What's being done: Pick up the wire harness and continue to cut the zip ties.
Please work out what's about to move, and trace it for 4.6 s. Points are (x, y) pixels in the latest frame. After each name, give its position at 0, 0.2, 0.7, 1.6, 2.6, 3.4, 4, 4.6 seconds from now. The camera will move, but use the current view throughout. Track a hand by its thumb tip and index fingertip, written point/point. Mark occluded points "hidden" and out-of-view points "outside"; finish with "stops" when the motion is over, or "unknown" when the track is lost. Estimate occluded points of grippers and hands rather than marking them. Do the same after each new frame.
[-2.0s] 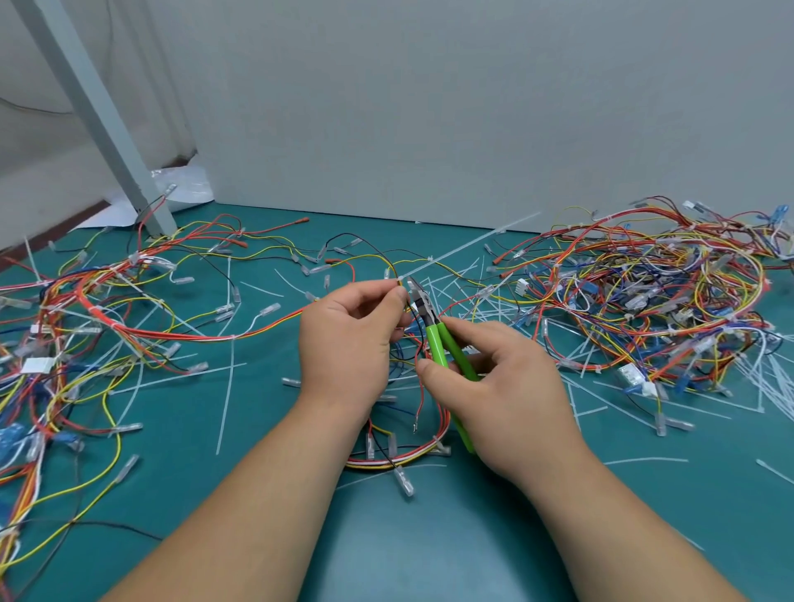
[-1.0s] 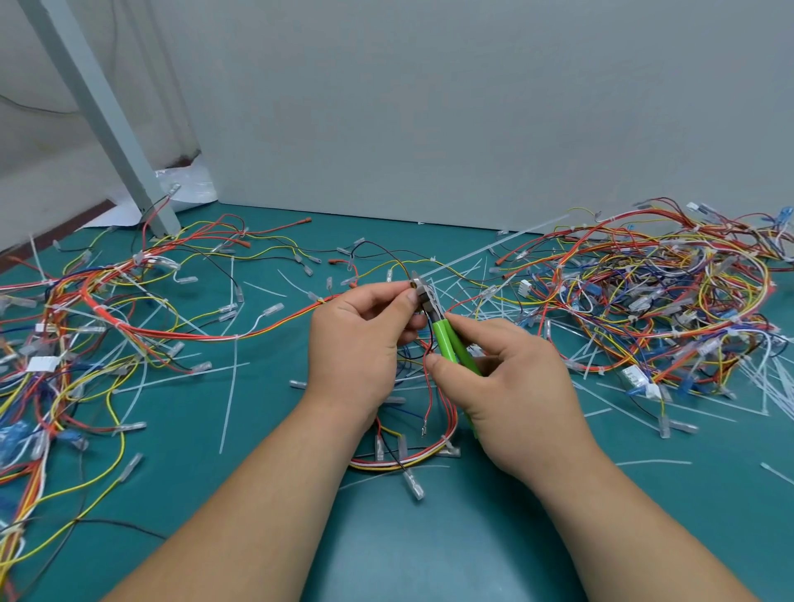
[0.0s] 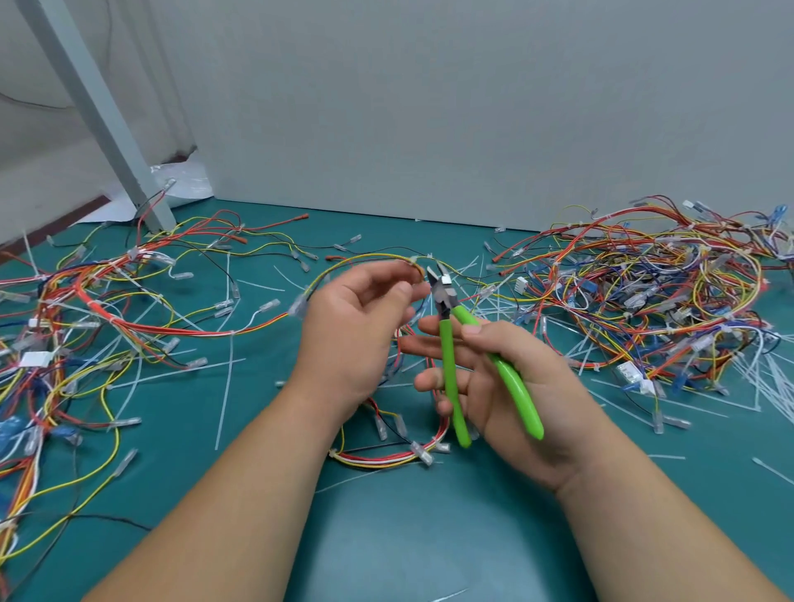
green-handled wire cutters: (469, 345) (472, 345) (520, 321) (527, 320) (526, 360) (521, 350) (504, 360) (516, 337)
multicolored wire harness: (395, 379) (398, 382) (398, 360) (362, 319) (338, 301) (348, 298) (390, 321) (379, 332)
left hand: (402, 288)/(412, 275) (398, 310)/(426, 277) (389, 338)/(363, 325) (315, 262)/(312, 265) (298, 245)/(276, 234) (309, 264)/(287, 257) (396, 271)/(407, 303) (378, 268)/(395, 285)
right hand: (457, 335)/(414, 331) (462, 332)/(418, 328) (519, 300)/(475, 286) (532, 294)/(481, 283) (523, 339)/(459, 350) (519, 337)/(450, 313) (503, 381)/(424, 316) (505, 327)/(457, 286)

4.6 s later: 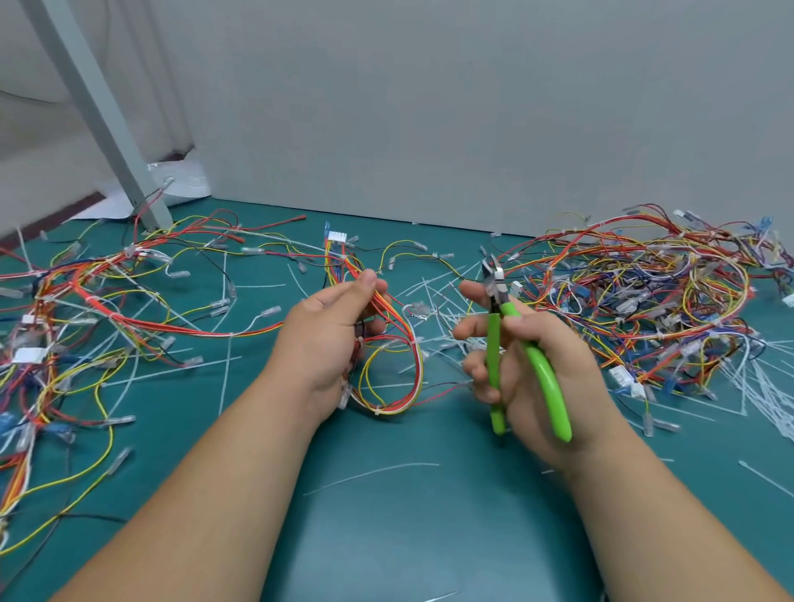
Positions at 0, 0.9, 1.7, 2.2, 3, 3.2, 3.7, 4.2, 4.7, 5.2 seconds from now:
green-handled wire cutters: (511, 340) (456, 348) (437, 343) (440, 347) (471, 342) (490, 341) (501, 332) (502, 332) (506, 329) (543, 315)
multicolored wire harness: (376, 333) (378, 344) (386, 347) (389, 348) (387, 346) (375, 326) (344, 216) (331, 301) (338, 185) (370, 212)
left hand: (376, 270)/(393, 287) (384, 327)/(363, 342) (389, 331)/(366, 346) (393, 334)/(369, 349) (391, 333)/(365, 345) (382, 301)/(367, 326) (367, 210)/(363, 233) (336, 288)/(325, 304) (323, 178)/(343, 170) (361, 223)/(369, 194)
right hand: (500, 330)/(454, 289) (423, 390)/(444, 319) (417, 379)/(432, 311) (430, 372)/(432, 316) (446, 346)/(454, 333) (469, 329)/(463, 326) (481, 322)/(467, 318) (484, 318)/(473, 311) (488, 318)/(476, 312) (557, 296)/(489, 283)

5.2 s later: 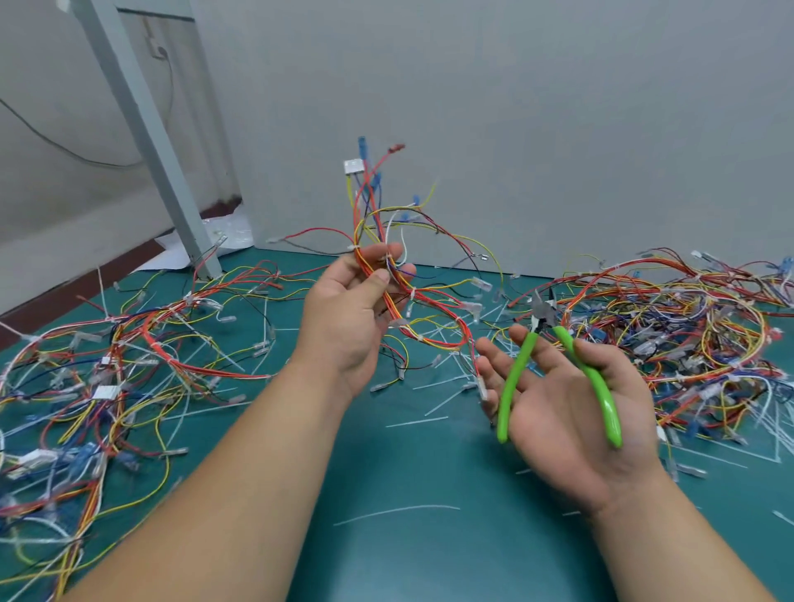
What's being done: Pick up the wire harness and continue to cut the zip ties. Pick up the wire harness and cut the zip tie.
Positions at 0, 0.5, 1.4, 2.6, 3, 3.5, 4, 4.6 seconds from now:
green-handled wire cutters: (553, 360) (552, 361) (552, 364) (509, 362) (506, 366) (476, 372) (641, 224) (692, 287)
multicolored wire harness: (395, 267) (384, 261) (379, 302) (412, 307) (431, 311) (495, 328) (616, 220) (609, 333)
left hand: (387, 276)/(394, 252) (382, 265)/(378, 245) (378, 309)/(366, 301) (400, 317)/(408, 299) (432, 326)/(442, 308) (458, 357)/(453, 336) (457, 334)/(451, 295) (485, 399)/(467, 378)
right hand: (564, 343)/(503, 329) (564, 340)/(498, 325) (568, 339)/(493, 323) (502, 353)/(480, 328) (466, 392)/(462, 355) (450, 402)/(436, 344) (588, 246)/(595, 184) (657, 285)/(654, 266)

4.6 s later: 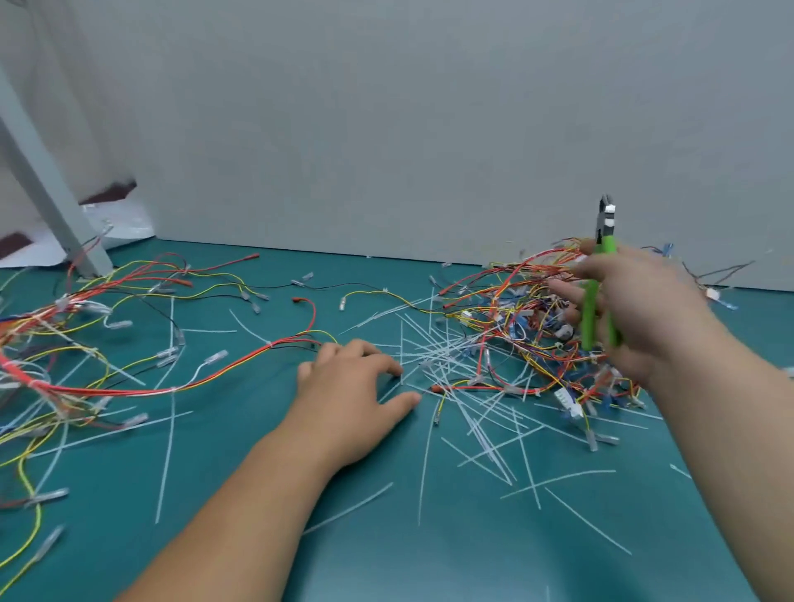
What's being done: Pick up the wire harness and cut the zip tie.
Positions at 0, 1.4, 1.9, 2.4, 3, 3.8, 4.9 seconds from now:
green-handled wire cutters: (603, 271) (373, 408) (385, 414) (379, 401) (368, 415) (380, 414) (380, 415)
wire harness with red sleeve: (68, 390) (127, 402) (126, 365) (99, 403) (114, 355) (147, 434) (163, 436)
left hand: (422, 391)/(402, 370) (171, 385)/(151, 381) (321, 329)/(329, 328) (198, 355)/(183, 308) (101, 296)/(124, 300) (182, 329)/(163, 347) (204, 275)/(147, 281)
right hand: (574, 270)/(571, 251) (352, 436)/(335, 389) (364, 454)/(347, 366) (361, 424)/(342, 358) (353, 443)/(333, 372) (361, 445)/(339, 375) (359, 442)/(341, 374)

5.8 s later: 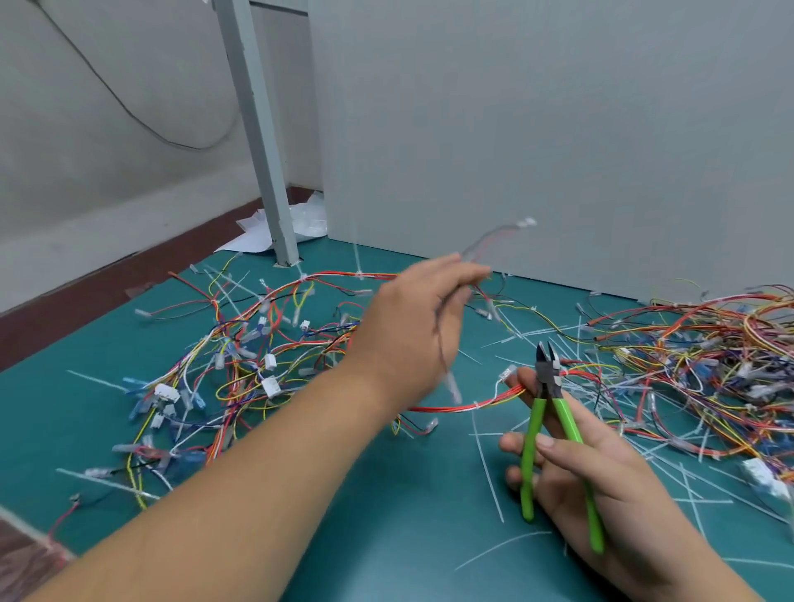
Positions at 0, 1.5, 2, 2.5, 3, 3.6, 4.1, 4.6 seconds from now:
green-handled wire cutters: (555, 432) (524, 211) (706, 258) (609, 335) (675, 399) (608, 395) (607, 392) (625, 389)
wire harness with red sleeve: (419, 410) (342, 411) stops
wire harness with long zip ties: (304, 279) (313, 273) (429, 269) (443, 257) (476, 428) (524, 439) (533, 424) (573, 419)
left hand: (454, 292)/(476, 275) (456, 381)/(436, 338) (414, 342)/(407, 326) (392, 239)/(407, 239) (489, 346)/(493, 357) (564, 415)/(547, 417) (440, 307)/(439, 313) (449, 311)/(454, 323)
right hand: (534, 448)/(517, 380) (489, 233)/(495, 221) (648, 263)/(678, 250) (560, 341)/(577, 339) (651, 372)/(657, 360) (583, 412)/(549, 365) (584, 403)/(557, 361) (596, 401)/(575, 350)

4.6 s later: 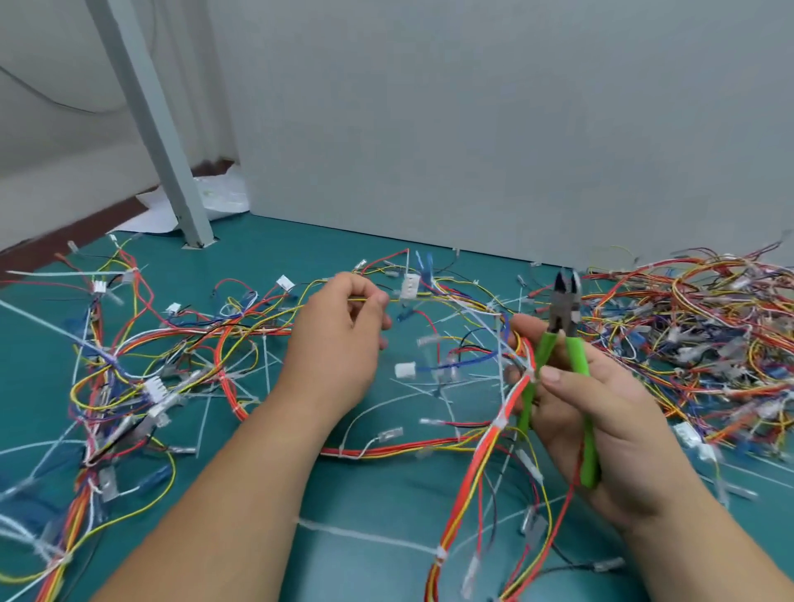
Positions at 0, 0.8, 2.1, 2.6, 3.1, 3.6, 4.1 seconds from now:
green-handled wire cutters: (562, 367) (584, 354) (553, 374) (598, 360) (535, 406) (535, 397) (574, 373)
wire harness with long zip ties: (502, 416) (505, 388) (482, 452) (494, 433) (464, 471) (476, 467) (461, 442)
left hand: (377, 291)/(382, 304) (422, 306)/(413, 286) (494, 378)/(517, 316) (333, 230)/(375, 247) (455, 326)/(471, 353) (458, 337)/(467, 360) (414, 295)/(442, 321)
right hand: (532, 383)/(511, 327) (551, 358)/(539, 303) (532, 404)/(495, 324) (578, 378)/(544, 304) (537, 457)/(474, 359) (533, 447)/(470, 354) (572, 407)/(528, 317)

